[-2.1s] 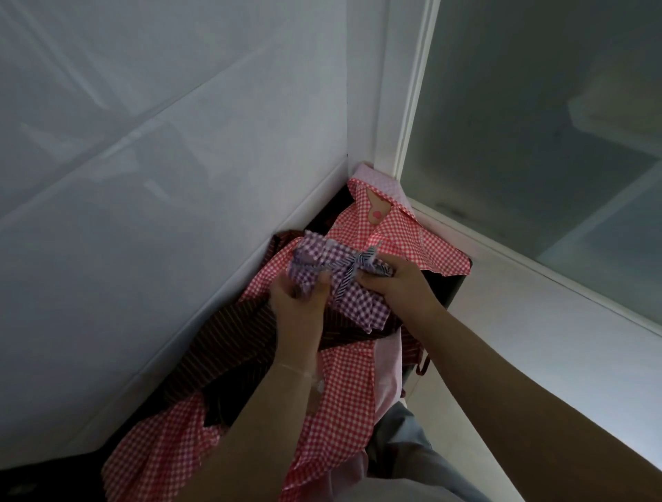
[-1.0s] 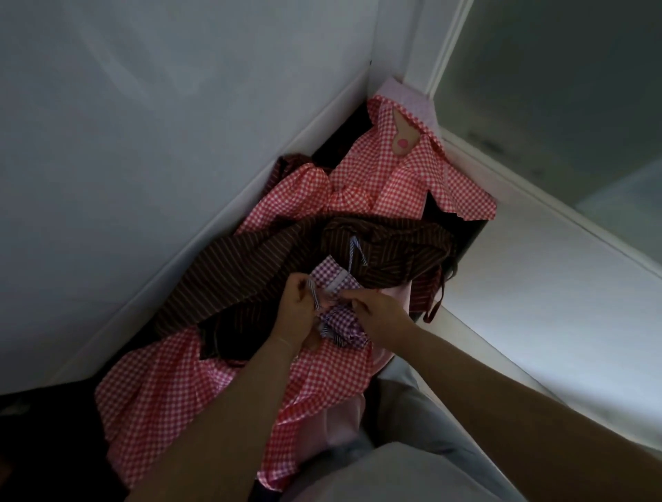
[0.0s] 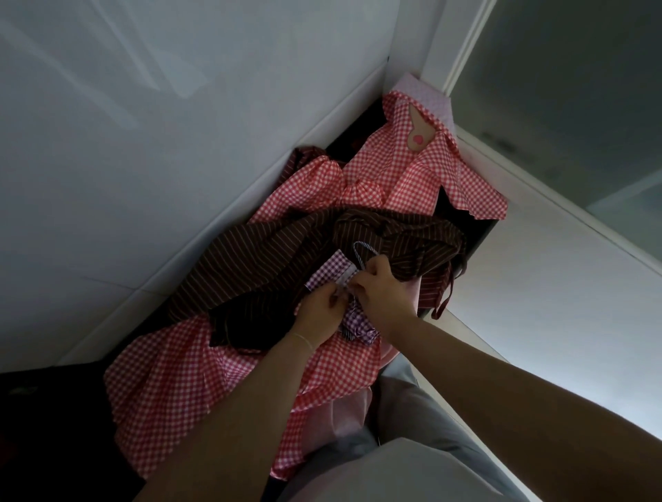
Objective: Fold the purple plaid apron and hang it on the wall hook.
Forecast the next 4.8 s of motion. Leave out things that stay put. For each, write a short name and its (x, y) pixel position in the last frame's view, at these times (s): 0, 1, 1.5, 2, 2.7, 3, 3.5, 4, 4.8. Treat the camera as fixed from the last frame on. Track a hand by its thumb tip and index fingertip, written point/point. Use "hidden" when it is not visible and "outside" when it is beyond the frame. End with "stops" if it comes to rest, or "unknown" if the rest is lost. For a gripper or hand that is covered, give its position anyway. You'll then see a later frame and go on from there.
purple plaid apron: (344, 298) (348, 299) (344, 298) (345, 298) (347, 298) (347, 299) (350, 299) (354, 304) (356, 307)
left hand: (345, 294)/(346, 304) (342, 294)/(349, 300) (340, 306)/(347, 309) (339, 294)/(349, 299) (336, 290)/(342, 298) (338, 292)/(334, 298) (332, 297)/(333, 302) (346, 299)/(353, 297) (354, 288)/(358, 288)
right hand: (355, 283)/(354, 280) (357, 299)/(350, 289) (350, 296)/(346, 293) (353, 287)/(346, 298) (354, 277)/(354, 273) (346, 282)/(356, 269) (353, 279)/(369, 261) (369, 282)/(370, 266) (369, 286)/(370, 281)

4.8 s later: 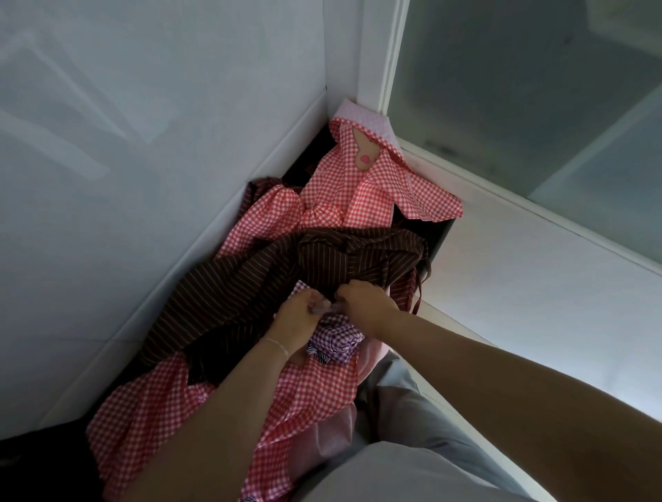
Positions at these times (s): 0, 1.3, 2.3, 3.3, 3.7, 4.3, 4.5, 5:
left hand: (323, 306)/(327, 306) (321, 307)/(319, 304) (312, 308)/(321, 299) (314, 307)/(314, 298) (311, 310)/(316, 300) (315, 320)/(318, 312) (315, 320)/(317, 312) (299, 292)/(315, 296)
right hand: (338, 301)/(339, 297) (330, 292)/(324, 288) (347, 284)/(338, 280) (321, 306)/(315, 300) (321, 299)/(324, 304) (324, 293)/(330, 296) (333, 294)/(329, 280) (331, 296)/(332, 296)

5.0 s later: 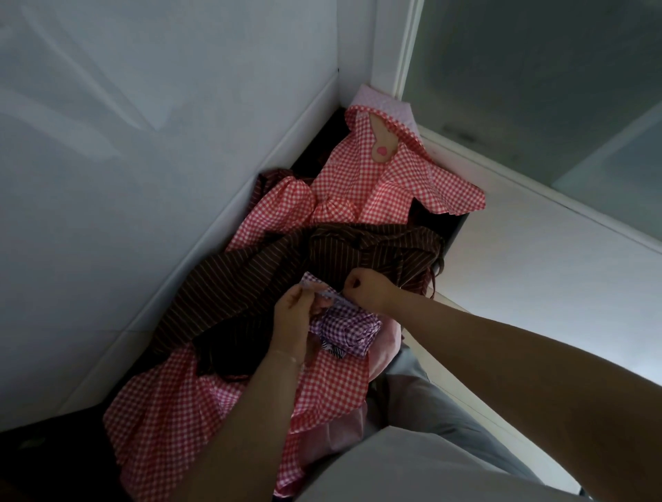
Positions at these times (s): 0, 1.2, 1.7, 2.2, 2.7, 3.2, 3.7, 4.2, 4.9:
purple plaid apron: (338, 316) (337, 322) (337, 327) (334, 325) (336, 324) (336, 323) (331, 321) (341, 266) (364, 47)
left hand: (311, 287)/(327, 291) (332, 303)/(334, 302) (331, 311)/(336, 307) (329, 313)/(331, 310) (325, 313)/(329, 310) (321, 309)/(323, 309) (315, 306)/(313, 314) (260, 244)/(257, 252) (346, 19)/outside
right hand: (343, 291)/(344, 291) (338, 298)/(328, 296) (342, 302)/(342, 298) (346, 318)/(343, 319) (332, 299)/(326, 298) (332, 296)/(332, 294) (325, 309)/(334, 281) (341, 269)/(333, 257) outside/(309, 27)

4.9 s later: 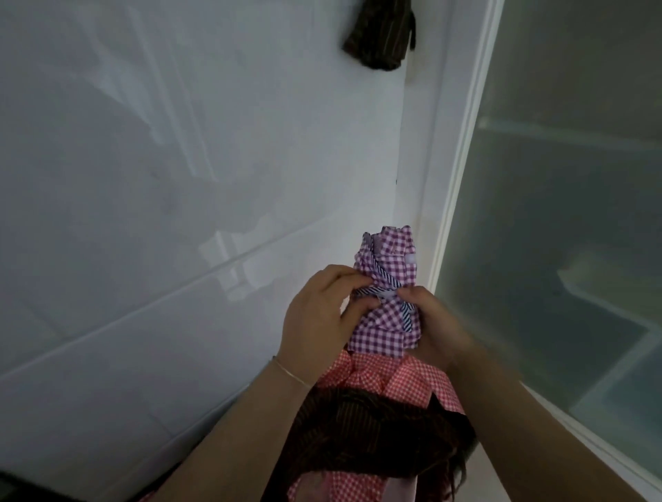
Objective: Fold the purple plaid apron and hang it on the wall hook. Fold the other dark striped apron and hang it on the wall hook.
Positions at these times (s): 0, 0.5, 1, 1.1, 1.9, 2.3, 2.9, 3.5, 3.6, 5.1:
purple plaid apron: (385, 293) (408, 200) (425, 33) (417, 16) outside outside (302, 76) stops
dark brown striped apron: (362, 433) (362, 433) (362, 433) (362, 433) (362, 433) (362, 433) (362, 433) (362, 433) (367, 357) (324, 376)
left hand: (371, 292)/(369, 279) (360, 220)/(370, 205) (380, 59)/(372, 59) (376, 58)/(370, 62) outside outside (324, 225)/(335, 223) (343, 444)/(331, 417) (336, 449)/(319, 412) (295, 313)/(295, 319)
right hand: (392, 294)/(360, 283) (411, 203)/(382, 204) (425, 45)/(369, 74) (398, 31)/(355, 49) outside outside (330, 231)/(338, 244) (383, 427)/(385, 405) (387, 452)/(384, 418) (394, 252)/(407, 239)

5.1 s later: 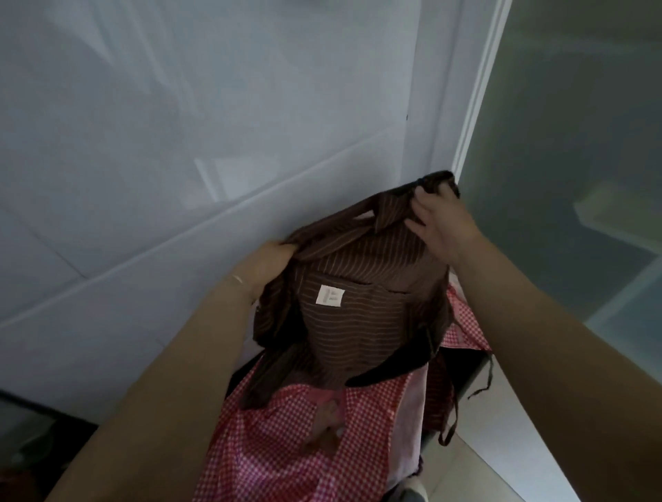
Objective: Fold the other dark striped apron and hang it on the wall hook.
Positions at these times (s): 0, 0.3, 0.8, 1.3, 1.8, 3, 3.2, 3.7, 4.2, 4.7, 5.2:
dark brown striped apron: (357, 295) (341, 326) (368, 303) (398, 313) (411, 305) (411, 266) (404, 262) (383, 274) (329, 257) (369, 247) (433, 235)
left hand: (310, 252)/(310, 259) (317, 210)/(337, 223) (368, 218)/(343, 216) (344, 217)/(342, 237) (354, 224)/(336, 201) (314, 215)/(325, 223) (309, 200)/(312, 204) (295, 214)/(281, 220) (199, 105)/(218, 98) (215, 65)/(221, 54) (273, 30)/(276, 12)
right hand: (411, 186)/(423, 174) (334, 267)/(359, 199) (383, 255)/(378, 258) (394, 195)/(421, 175) (412, 225)/(404, 219) (428, 145)/(422, 136) (433, 133)/(413, 127) (449, 119)/(433, 142) (474, 95)/(469, 114) (587, 36)/(609, 1) outside

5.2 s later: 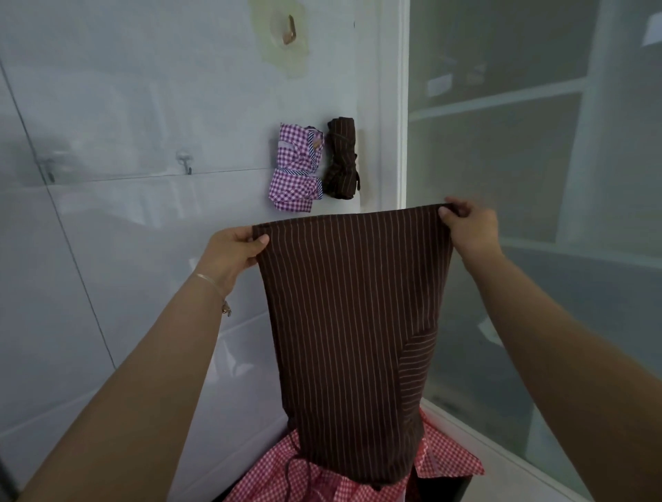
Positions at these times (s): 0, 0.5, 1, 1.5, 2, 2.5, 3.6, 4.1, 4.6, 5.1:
dark brown striped apron: (352, 336) (364, 334) (316, 318) (361, 442) (390, 459) (381, 484) (384, 450) (390, 407) (378, 364) (381, 360)
left hand: (268, 236)/(271, 229) (274, 243)/(281, 248) (202, 134)/(201, 142) (325, 313)/(326, 324) (378, 411)/(351, 369) (339, 458)/(320, 464) (342, 423)/(355, 427) (347, 348)/(361, 352) (314, 312)/(340, 320) (306, 325)/(351, 340)
right hand: (442, 208)/(445, 199) (434, 212)/(436, 214) (374, 283)/(358, 293) (421, 396)/(427, 394) (427, 423)/(450, 399) (428, 499)/outside (423, 411)/(414, 413) (435, 358)/(445, 373) (442, 309)/(429, 316) (425, 305)/(415, 315)

